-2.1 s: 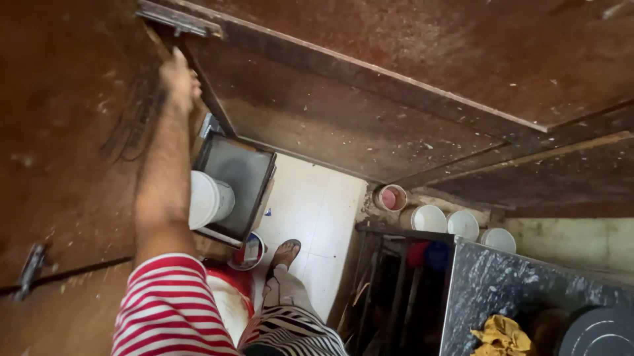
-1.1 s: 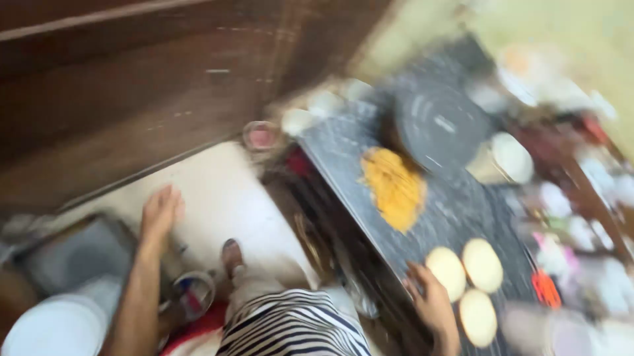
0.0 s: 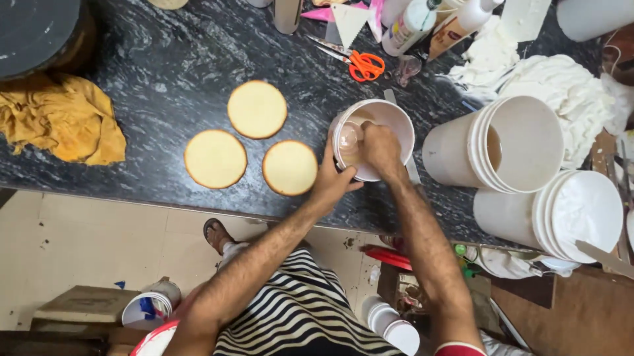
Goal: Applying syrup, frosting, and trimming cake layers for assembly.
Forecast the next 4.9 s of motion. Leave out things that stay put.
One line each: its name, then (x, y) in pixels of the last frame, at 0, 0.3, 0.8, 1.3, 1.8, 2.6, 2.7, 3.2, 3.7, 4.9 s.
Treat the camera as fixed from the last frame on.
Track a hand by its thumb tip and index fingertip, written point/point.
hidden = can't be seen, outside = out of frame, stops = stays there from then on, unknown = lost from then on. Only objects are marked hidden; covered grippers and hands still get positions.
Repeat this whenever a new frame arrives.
stained white plastic bucket with handle: (371, 138) (368, 149) (371, 149) (361, 132) (370, 135) (296, 195) stops
small clear plastic cup: (351, 136) (357, 150) (368, 151) (390, 133) (404, 142) (334, 154) (326, 155) (304, 153) (291, 140) (286, 130)
left hand: (353, 169)/(332, 131) (350, 181)/(330, 141) (359, 185)/(335, 144) (356, 160)/(329, 128) (352, 167)/(330, 142) (312, 196)/(264, 172) (312, 196)/(260, 173) (312, 195)/(251, 183) (302, 188)/(234, 176) (320, 200)/(260, 175)
right hand: (362, 140)/(366, 130) (372, 142)/(371, 131) (374, 153)/(371, 140) (410, 141)/(408, 128) (424, 147)/(422, 134) (357, 155)/(350, 138) (349, 154)/(341, 137) (322, 151)/(314, 134) (309, 138)/(301, 121) (301, 130)/(297, 114)

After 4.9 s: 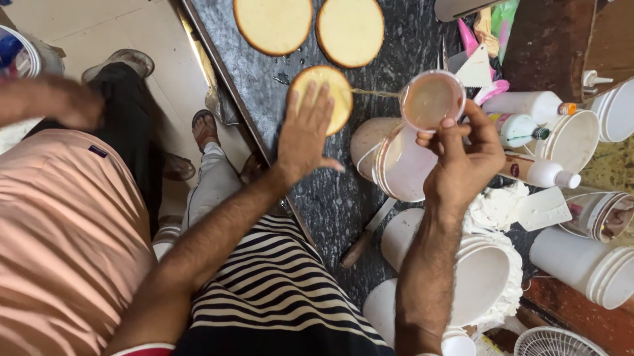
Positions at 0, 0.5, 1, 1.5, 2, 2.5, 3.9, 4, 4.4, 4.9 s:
small clear plastic cup: (432, 102) (406, 122) (433, 94) (407, 95) (396, 39) (380, 5) (354, 22) (350, 6) outside (351, 26)
left hand: (341, 169)/(324, 94) (333, 146)/(285, 87) (342, 162)/(316, 90) (338, 139)/(296, 74) (308, 73)/outside (310, 84)/(262, 2) (306, 76)/(243, 4) (306, 78)/(242, 5) (311, 78)/outside (314, 85)/(255, 16)
right hand: (446, 118)/(458, 103) (423, 138)/(435, 120) (445, 111)/(462, 94) (426, 112)/(435, 95) (416, 57)/(426, 36) (398, 23)/(410, 1) (373, 38)/(387, 16) (369, 25)/(382, 1) outside (371, 43)/(384, 24)

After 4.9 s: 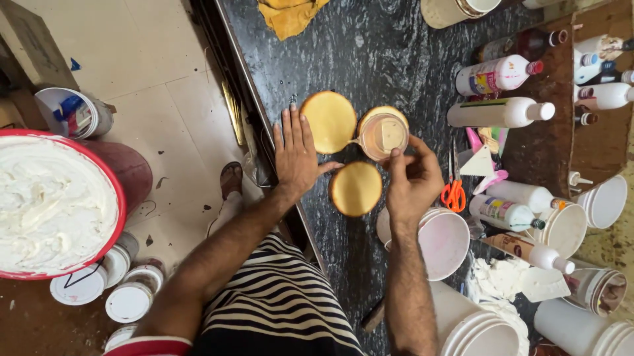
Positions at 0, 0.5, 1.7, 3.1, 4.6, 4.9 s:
small clear plastic cup: (382, 136) (394, 129) (413, 122) (418, 118) (424, 208) (490, 264)
left hand: (341, 168)/(300, 116) (332, 194)/(318, 132) (345, 162)/(345, 99) (327, 160)/(335, 89) (366, 124)/(372, 102) (395, 179)/(397, 160)
right hand: (398, 150)/(408, 138) (405, 141)/(416, 131) (425, 135)/(427, 128) (418, 133)/(434, 129) (415, 222)/(423, 225) (470, 273)/(481, 283)

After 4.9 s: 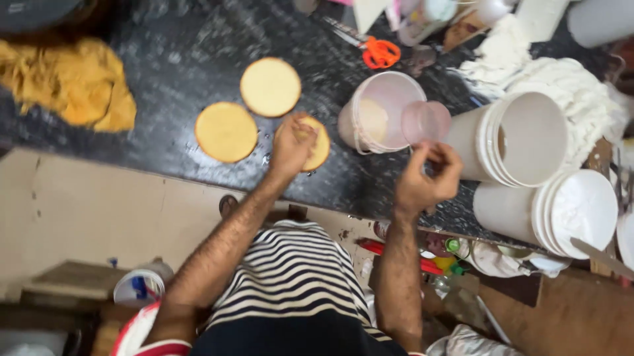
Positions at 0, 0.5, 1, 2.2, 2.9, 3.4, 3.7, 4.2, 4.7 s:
stained white plastic bucket with handle: (382, 113) (379, 119) (308, 54) (185, 26) (181, 59) stops
small clear plastic cup: (426, 124) (385, 181) (317, 135) (308, 84) (309, 63) (325, 59) (318, 72) (313, 42) (327, 79)
left hand: (317, 132)/(307, 116) (351, 146)/(339, 102) (282, 121)/(271, 58) (187, 67)/(155, 47) (267, 103)/(239, 77) (307, 129)/(268, 72) (305, 142)/(263, 90) (295, 119)/(243, 70) (304, 146)/(261, 93)
right hand: (421, 145)/(432, 147) (395, 192)/(402, 187) (334, 140)/(337, 131) (325, 88)/(325, 78) (326, 68)/(328, 59) (341, 65)/(344, 54) (336, 74)/(340, 64) (330, 47)/(333, 38) (342, 84)/(346, 73)

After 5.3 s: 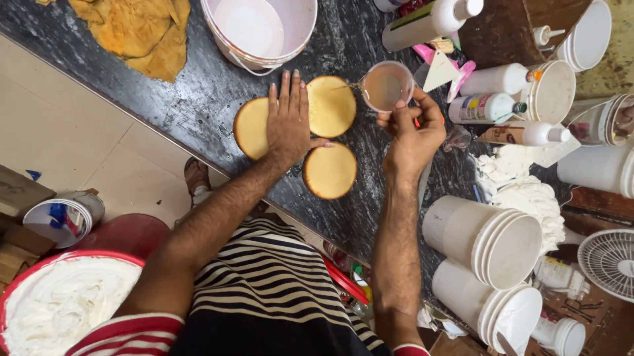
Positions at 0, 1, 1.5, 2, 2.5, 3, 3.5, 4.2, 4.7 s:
small clear plastic cup: (387, 87) (391, 123) (392, 80) (411, 110) (412, 128) (407, 164) (416, 190) (349, 155) (318, 114)
left hand: (333, 146)/(300, 82) (335, 145)/(299, 85) (336, 147)/(300, 86) (336, 182)/(327, 118) (339, 171)/(322, 106) (334, 203)/(332, 141) (338, 227)/(341, 167) (295, 167)/(248, 114) (293, 170)/(246, 113)
right hand: (401, 102)/(409, 93) (404, 135)/(414, 125) (404, 96)/(414, 86) (420, 121)/(431, 113) (423, 141)/(431, 134) (416, 178)/(427, 169) (423, 202)/(437, 194) (362, 169)/(373, 159) (332, 128)/(343, 118)

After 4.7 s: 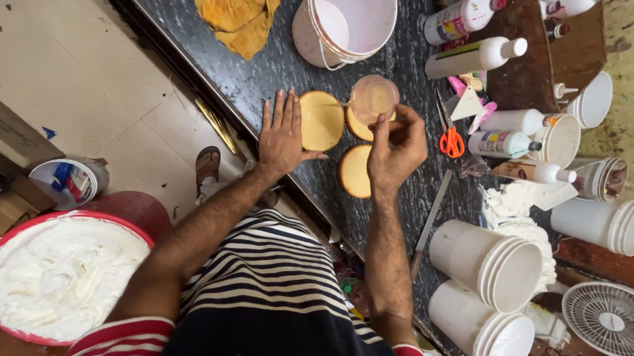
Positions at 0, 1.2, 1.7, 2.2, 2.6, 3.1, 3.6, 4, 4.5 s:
stained white plastic bucket with handle: (345, 30) (345, 30) outside (417, 7) (470, 73) (489, 139) (513, 168) (563, 189) (579, 192)
small clear plastic cup: (374, 100) (437, 92) (432, 70) (375, 109) (386, 132) hidden hidden hidden hidden
left hand: (324, 158)/(293, 96) (327, 31)/(291, 7) (328, 24)/outside (354, 65)/(357, 6) (381, 120)/(407, 84) (397, 169)/(435, 157) (413, 183)/(458, 192) (444, 197)/(490, 210) (456, 199)/(511, 220)
right hand: (384, 115)/(397, 107) (443, 104)/(452, 103) (428, 91)/(432, 94) (386, 122)/(395, 117) (395, 146)/(400, 138) (404, 179)/(408, 172) (422, 196)/(437, 188) (410, 194)/(418, 185) (396, 198)/(416, 187)

